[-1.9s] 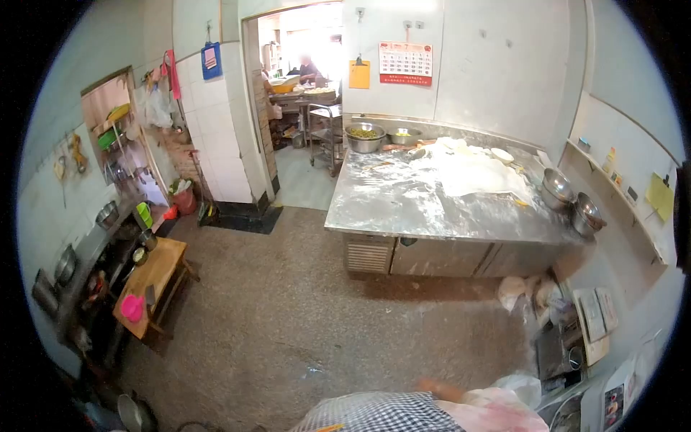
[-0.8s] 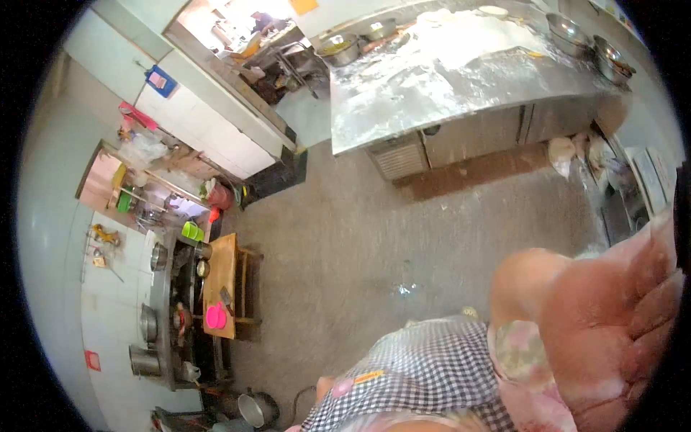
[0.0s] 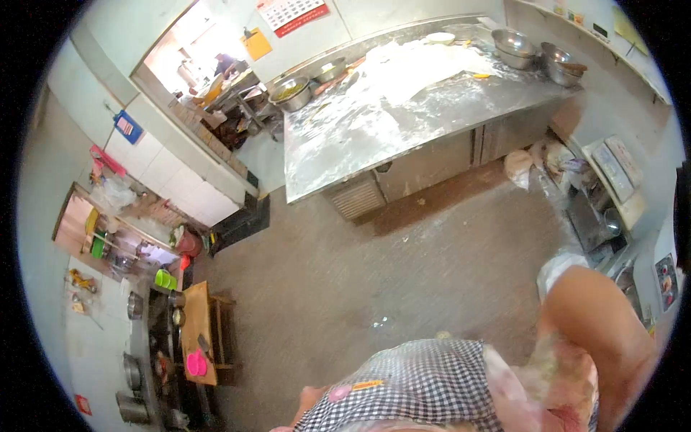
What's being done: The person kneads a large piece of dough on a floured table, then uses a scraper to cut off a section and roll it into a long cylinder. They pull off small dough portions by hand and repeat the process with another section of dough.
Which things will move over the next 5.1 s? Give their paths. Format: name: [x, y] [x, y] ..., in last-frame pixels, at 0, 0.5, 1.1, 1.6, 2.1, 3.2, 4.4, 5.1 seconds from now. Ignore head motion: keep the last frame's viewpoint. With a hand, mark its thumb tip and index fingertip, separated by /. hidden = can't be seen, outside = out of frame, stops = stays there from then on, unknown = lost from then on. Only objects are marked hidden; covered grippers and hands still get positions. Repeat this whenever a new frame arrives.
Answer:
white cover cloth: [416, 67] [416, 67] [416, 67] [416, 67] [416, 67] [398, 47] [397, 61] [397, 61]
yellow-handled dough scraper: [482, 76] [482, 76] [482, 76] [482, 76] [482, 76] [482, 76] [495, 82] [473, 58]
left hand: [329, 389]/[321, 397] [378, 329]/[367, 336] [397, 208]/[395, 215] [433, 137]/[430, 139] [446, 119]/[441, 112] [398, 40]/[391, 33] [423, 64]/[411, 60] [432, 50]/[428, 47]

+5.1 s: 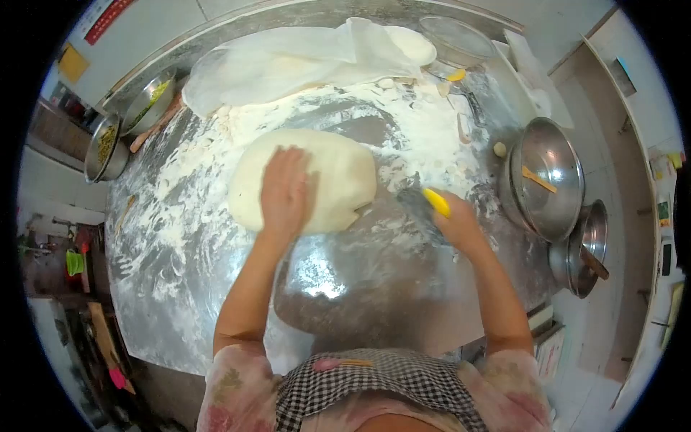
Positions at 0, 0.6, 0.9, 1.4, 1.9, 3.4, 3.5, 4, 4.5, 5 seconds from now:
yellow-handled dough scraper: [426, 211] [470, 212] [465, 238] [461, 245] [452, 239] stops
shallow flour bowl: [410, 46] [410, 46] [410, 46] [410, 46] [410, 46] [410, 46] [410, 47] [365, 83] [372, 77] [372, 77]
left hand: [307, 175]/[302, 154] [437, 148]/[423, 118] [427, 168]/[421, 163] [260, 186]/[237, 168] [233, 219]/[211, 198] [240, 217]/[225, 202] [241, 217]/[225, 203] [241, 217]/[225, 203] [237, 220]/[215, 205] [215, 181]/[207, 162]
right hand: [436, 212]/[434, 190] [477, 211]/[482, 203] [472, 241]/[478, 229] [468, 245]/[473, 233] [316, 235]/[292, 199] [424, 79]/[420, 62] [418, 74]/[413, 62] [382, 76]/[385, 71] [393, 143]/[380, 129] [238, 181]/[235, 162]

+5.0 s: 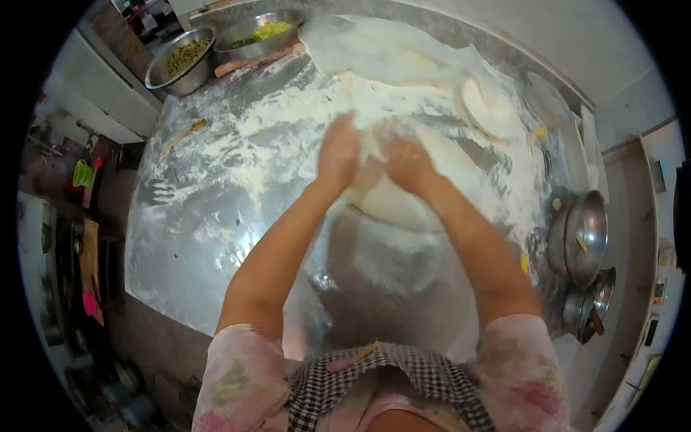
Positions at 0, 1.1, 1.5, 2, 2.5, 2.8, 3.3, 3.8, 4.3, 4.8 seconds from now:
yellow-handled dough scraper: [524, 262] [524, 262] [524, 262] [524, 262] [524, 262] [524, 262] [510, 266] [396, 184] [343, 170] [331, 167]
left hand: [363, 140]/[352, 118] [449, 193]/[453, 159] [473, 179]/[473, 152] [486, 194]/[491, 170] [468, 214]/[473, 184] [448, 223]/[451, 189] [350, 184]/[336, 167] [351, 188]/[342, 176] [350, 188]/[339, 176] [352, 195]/[342, 187]
right hand: [381, 151]/[380, 132] [404, 192]/[415, 161] [433, 181]/[439, 157] [450, 188]/[460, 162] [436, 213]/[446, 184] [447, 221]/[453, 193] [519, 272]/[521, 267] [408, 182]/[415, 166] [358, 171]/[363, 160] [349, 167]/[352, 162]

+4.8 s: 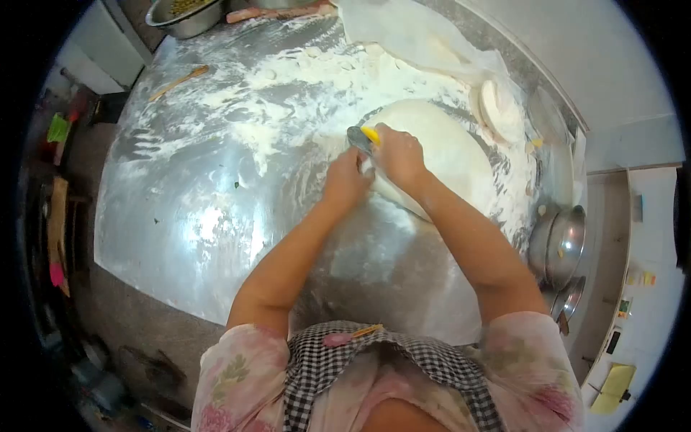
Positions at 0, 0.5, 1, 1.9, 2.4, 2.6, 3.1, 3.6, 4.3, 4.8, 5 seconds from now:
yellow-handled dough scraper: [364, 138] [428, 183] [404, 180] [446, 204] [441, 205] [473, 193] [470, 195] [470, 219] [524, 223] stops
long dough strip: hidden [419, 216] [412, 204] [441, 231] [443, 248] [453, 265] [451, 264] [434, 267] [413, 275] [406, 283] [407, 284]
left hand: [373, 170]/[363, 160] [388, 232]/[385, 200] [398, 208]/[394, 186] [436, 252]/[433, 220] [445, 272]/[447, 248] [442, 299]/[450, 271] [435, 291]/[446, 263] [400, 291]/[414, 268] [363, 298]/[370, 276] [338, 305]/[342, 279] [349, 308]/[358, 285]
right hand: [377, 141]/[379, 137] [442, 192]/[443, 181] [422, 183]/[421, 177] [468, 209]/[461, 203] [462, 212]/[460, 207] [492, 209]/[491, 204] [491, 197]/[490, 194] [492, 232]/[489, 225] [461, 272]/[462, 246] [499, 264]/[501, 263] [499, 258]/[500, 259]

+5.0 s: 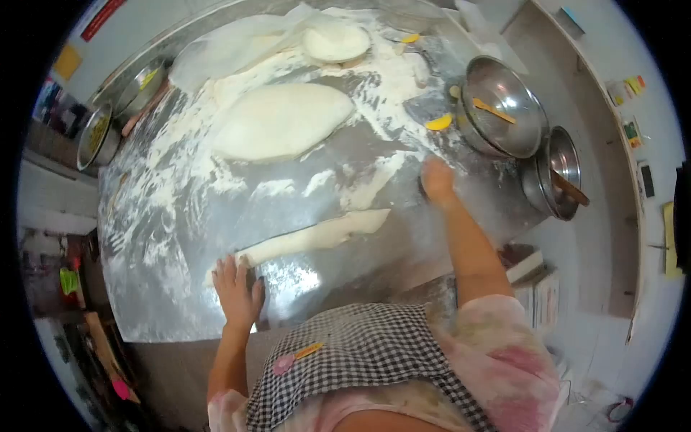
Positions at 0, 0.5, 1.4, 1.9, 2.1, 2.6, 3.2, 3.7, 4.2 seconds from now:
long dough strip: [302, 240] [288, 245] [279, 240] [281, 260] [272, 234] [290, 249] [294, 223] [289, 226] [278, 239]
left hand: [256, 283]/[243, 258] [288, 275]/[280, 249] [252, 260]/[230, 232] [235, 295]/[219, 271] [210, 236]/[193, 220] [327, 270]/[327, 248] [376, 224]/[375, 193] [372, 211]/[368, 189] [377, 263]/[387, 242]
right hand: [424, 164]/[428, 165] [371, 204]/[373, 174] [290, 244]/[294, 205] [341, 266]/[340, 235] [334, 206]/[342, 179] [371, 264]/[375, 228] [387, 204]/[389, 186] [373, 184]/[368, 191] [364, 188]/[370, 185]

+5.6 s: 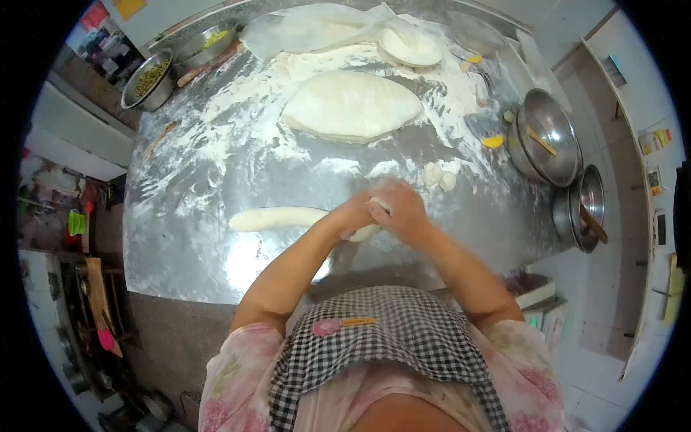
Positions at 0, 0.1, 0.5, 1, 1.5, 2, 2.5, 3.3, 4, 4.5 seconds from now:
long dough strip: [308, 218] [306, 221] [305, 220] [293, 223] [296, 218] [290, 224] [284, 233] [358, 260] [365, 239] [362, 245]
small dough piece: hidden hidden hidden hidden hidden hidden [344, 223] [427, 197] [427, 197] hidden
left hand: [392, 219]/[394, 202] [385, 233]/[391, 219] [390, 230]/[390, 201] [369, 237]/[372, 222] [355, 227]/[350, 201] [355, 245]/[362, 221] [355, 234]/[360, 223] [393, 250]/[397, 236] [393, 248]/[390, 222] [398, 255]/[402, 228]
right hand: [376, 201]/[376, 194] [370, 206]/[370, 202] [392, 182]/[391, 184] [349, 207]/[352, 206] [351, 190]/[350, 193] [340, 171]/[345, 171] [343, 218]/[346, 213] [379, 236]/[377, 230] [388, 219]/[387, 218] [392, 193]/[395, 194]

